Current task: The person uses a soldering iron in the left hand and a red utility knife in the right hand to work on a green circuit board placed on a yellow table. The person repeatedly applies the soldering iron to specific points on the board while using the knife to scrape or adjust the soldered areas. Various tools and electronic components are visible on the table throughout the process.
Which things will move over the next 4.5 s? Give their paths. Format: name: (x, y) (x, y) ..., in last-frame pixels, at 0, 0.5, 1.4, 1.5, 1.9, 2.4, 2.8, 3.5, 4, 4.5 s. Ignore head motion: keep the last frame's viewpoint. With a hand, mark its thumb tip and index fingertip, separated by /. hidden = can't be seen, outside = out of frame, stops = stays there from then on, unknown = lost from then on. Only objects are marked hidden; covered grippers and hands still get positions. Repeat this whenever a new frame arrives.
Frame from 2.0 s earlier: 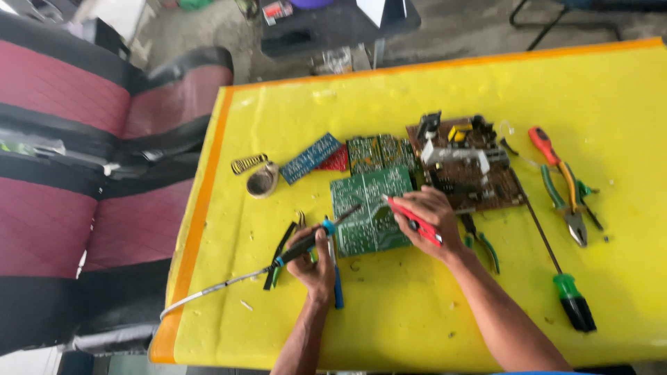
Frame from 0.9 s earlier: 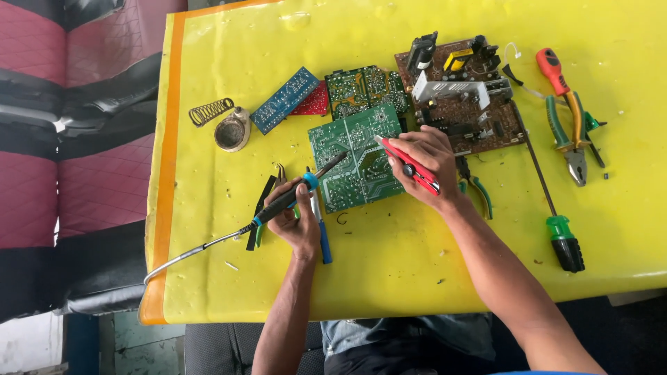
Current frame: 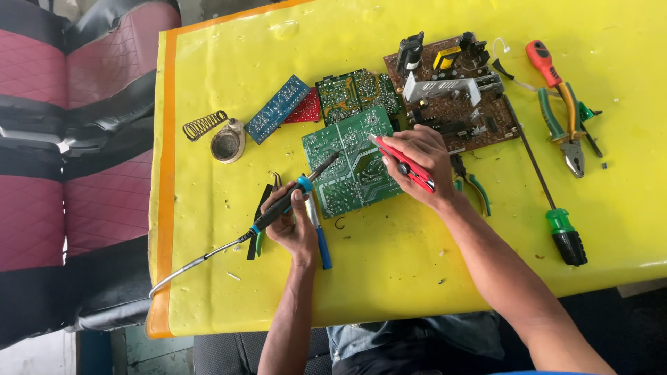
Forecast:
red utility knife: (404, 164) (406, 161) (405, 165) (405, 164) (403, 165) (395, 173) (391, 172) stops
right hand: (384, 157)/(385, 142) (387, 154)/(387, 139) (386, 158)/(384, 142) (385, 158)/(383, 143) (384, 159)/(382, 145) (374, 167)/(371, 152) (371, 168)/(367, 152) stops

